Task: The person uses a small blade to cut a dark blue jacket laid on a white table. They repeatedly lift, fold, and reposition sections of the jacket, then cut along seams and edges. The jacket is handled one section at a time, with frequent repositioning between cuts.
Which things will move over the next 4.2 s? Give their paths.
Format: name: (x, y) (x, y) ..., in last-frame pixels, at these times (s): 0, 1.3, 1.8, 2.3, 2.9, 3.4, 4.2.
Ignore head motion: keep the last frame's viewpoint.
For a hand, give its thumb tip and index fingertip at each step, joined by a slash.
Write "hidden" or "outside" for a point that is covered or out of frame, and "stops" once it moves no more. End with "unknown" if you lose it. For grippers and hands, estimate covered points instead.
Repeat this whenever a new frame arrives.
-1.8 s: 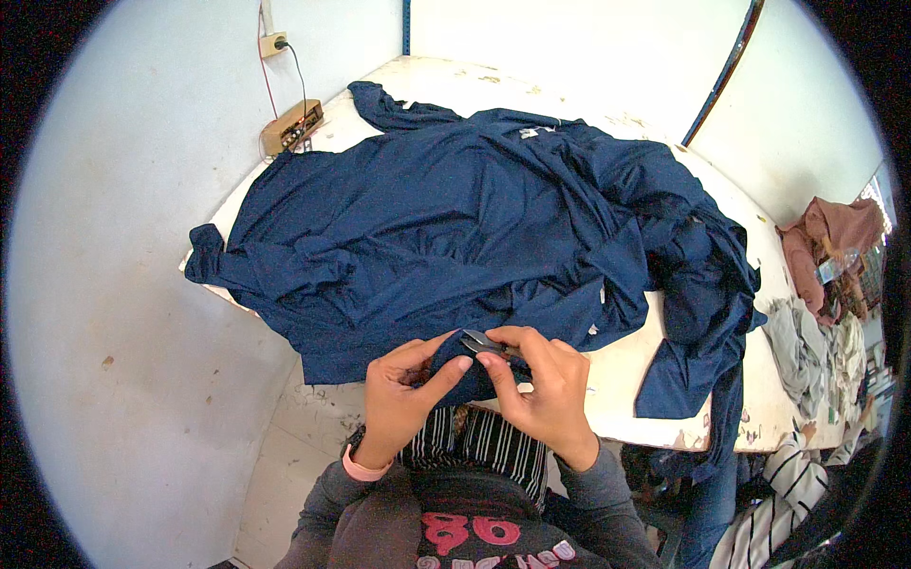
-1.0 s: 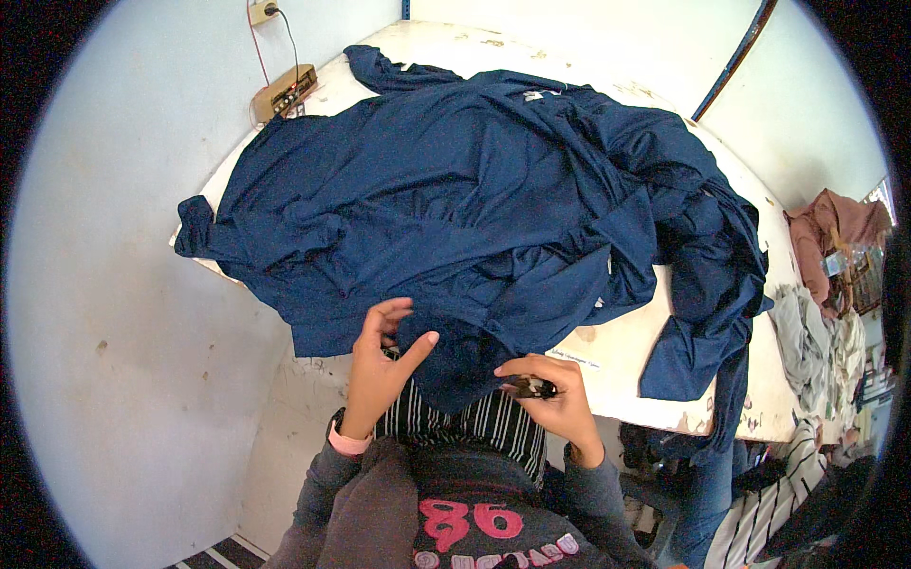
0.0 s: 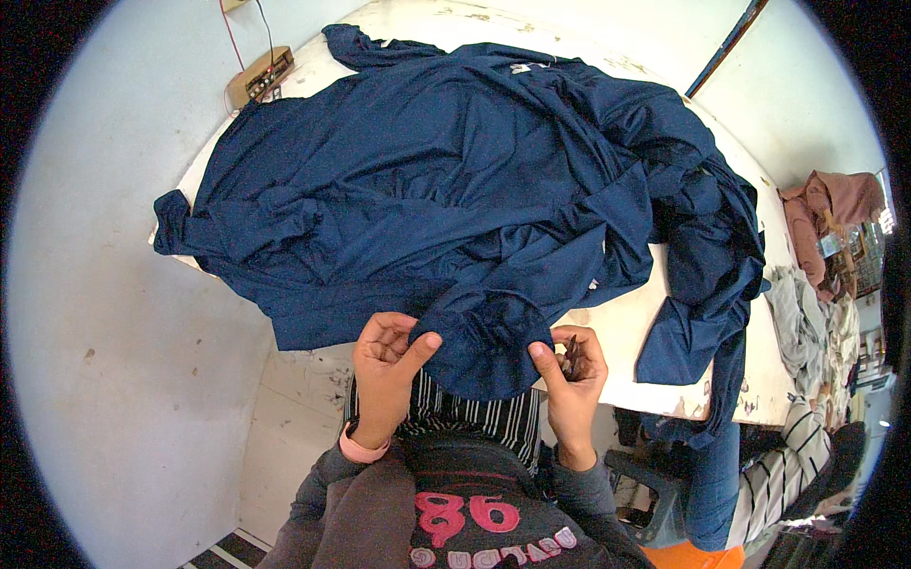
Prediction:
small black thread snips: (572, 358) (512, 362) hidden hidden hidden (508, 420) (482, 381)
dark blue jacket with white flower print: (467, 242) (468, 244) (462, 233) (436, 233) (425, 238) (434, 233) (432, 233)
left hand: (434, 342)/(414, 322) (420, 330)/(424, 321) (439, 339)/(434, 325) (490, 392)/(490, 377) (479, 401)/(480, 392) (481, 410)/(480, 390) (435, 376)/(448, 358)
right hand: (531, 346)/(550, 333) (495, 358)/(506, 323) (515, 370)/(499, 345) (504, 404)/(489, 403) (508, 409)/(490, 401) (509, 402)/(502, 391) (454, 389)/(446, 355)

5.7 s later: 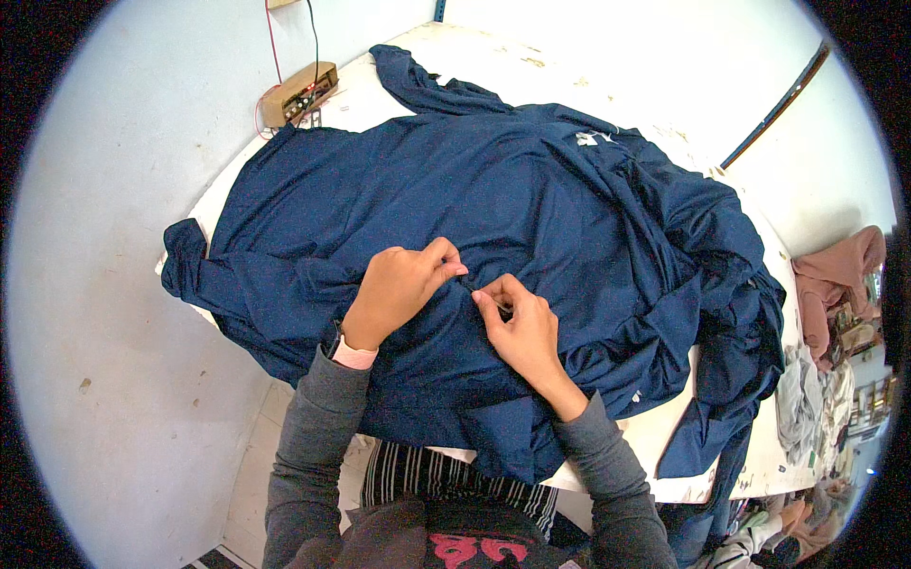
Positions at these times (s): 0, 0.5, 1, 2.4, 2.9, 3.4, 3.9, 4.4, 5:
small black thread snips: (505, 310) (486, 315) hidden (633, 307) (814, 340) (758, 332) (751, 351) (739, 378) (720, 376)
dark blue jacket with white flower print: (491, 306) (494, 301) (562, 321) (529, 383) (543, 429) (530, 377) (499, 371) (503, 405) (491, 437)
left hand: (464, 269)/(445, 262) (454, 257)/(440, 253) (477, 298)/(466, 270) (323, 453)/(291, 417) (77, 257)/(61, 231) (304, 262)/(313, 242) (299, 277)/(311, 260) (329, 306)/(324, 313) (157, 257)/(170, 259)
right hand: (474, 294)/(486, 295) (454, 324)/(478, 307) (726, 306)/(741, 281) (620, 309)/(646, 273) (810, 337)/(826, 315) (753, 324)/(759, 320) (510, 442)/(518, 436) (700, 388)/(707, 378) (758, 412)/(772, 392)

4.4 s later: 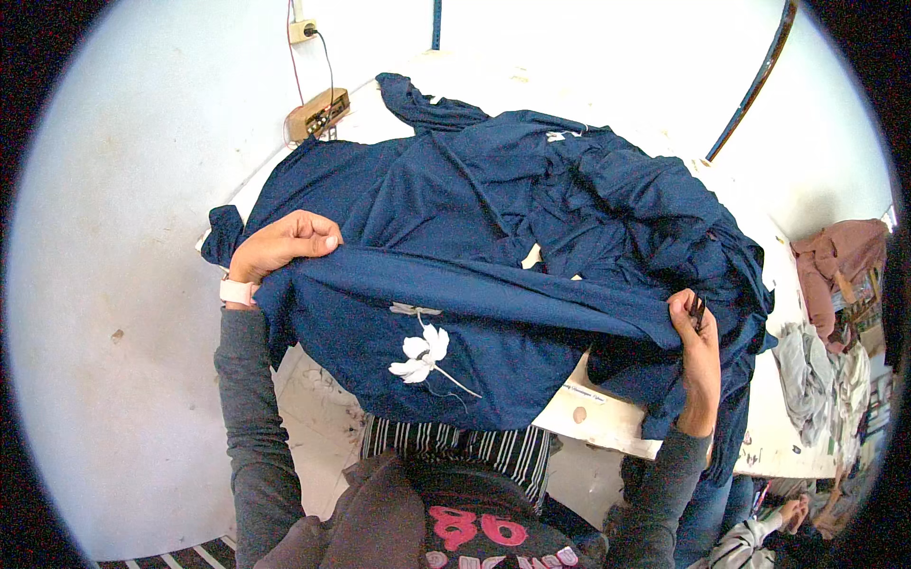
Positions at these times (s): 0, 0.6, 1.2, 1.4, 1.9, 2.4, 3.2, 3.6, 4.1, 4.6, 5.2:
small black thread snips: (697, 309) (689, 322) (682, 331) (652, 356) (639, 334) (539, 324) (535, 324) (584, 312) (538, 341) (498, 305) (458, 269)
dark blue jacket with white flower print: (463, 320) (442, 324) (459, 338) (452, 343) (438, 320) (426, 303) (401, 310) (413, 309) (413, 297) (402, 302) (336, 278)
left hand: (336, 246)/(332, 257) (215, 209)/(221, 216) (301, 243)/(294, 248) (301, 248)/(293, 253) (255, 205)/(235, 190) (470, 303)/(470, 286) (491, 335)/(491, 284) (492, 308)/(505, 310) (352, 156)/(366, 165) (449, 294)/(443, 264) (109, 117)/(138, 100)
right hand: (657, 321)/(666, 314) (739, 357)/(749, 334) (661, 328)/(660, 326) (637, 362)/(644, 346) (618, 330)/(625, 318) (497, 323)/(522, 268) (501, 327)/(510, 315) (557, 308)/(563, 295) (498, 361)/(507, 333) (471, 306)/(478, 290) (432, 274)/(442, 274)

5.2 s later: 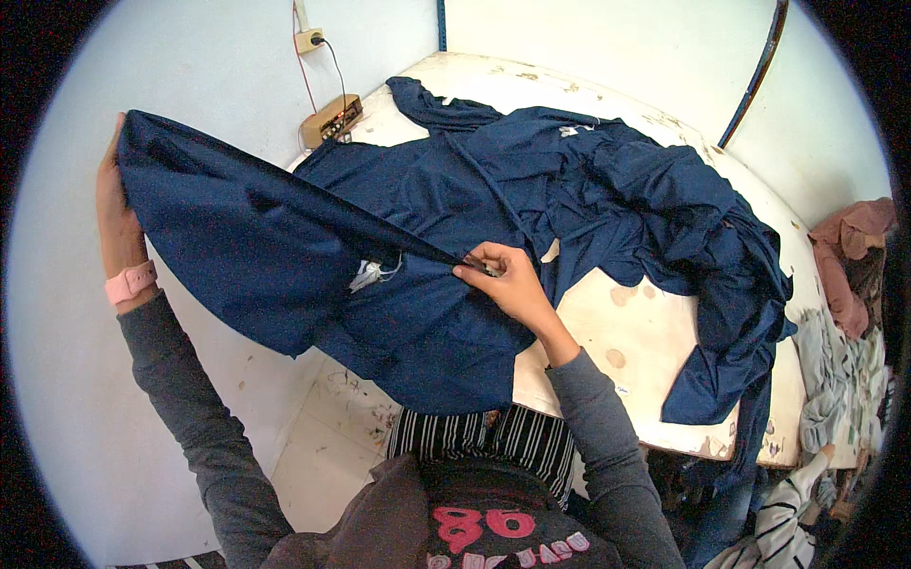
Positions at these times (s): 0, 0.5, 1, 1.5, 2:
small black thread snips: (483, 265) (571, 90) (506, 332) (649, 288) (733, 334)
dark blue jacket with white flower print: (363, 277) (415, 190) (469, 229) (500, 230) (538, 246)
left hand: (128, 131)/(156, 114) (289, 39)/(256, 17) (389, 274)/(367, 217) (403, 170)/(391, 158) (417, 245)/(429, 210)
right hand: (457, 271)/(467, 271) (534, 88)/(541, 83) (488, 340)/(496, 309) (628, 288)/(636, 281) (734, 338)/(735, 319)

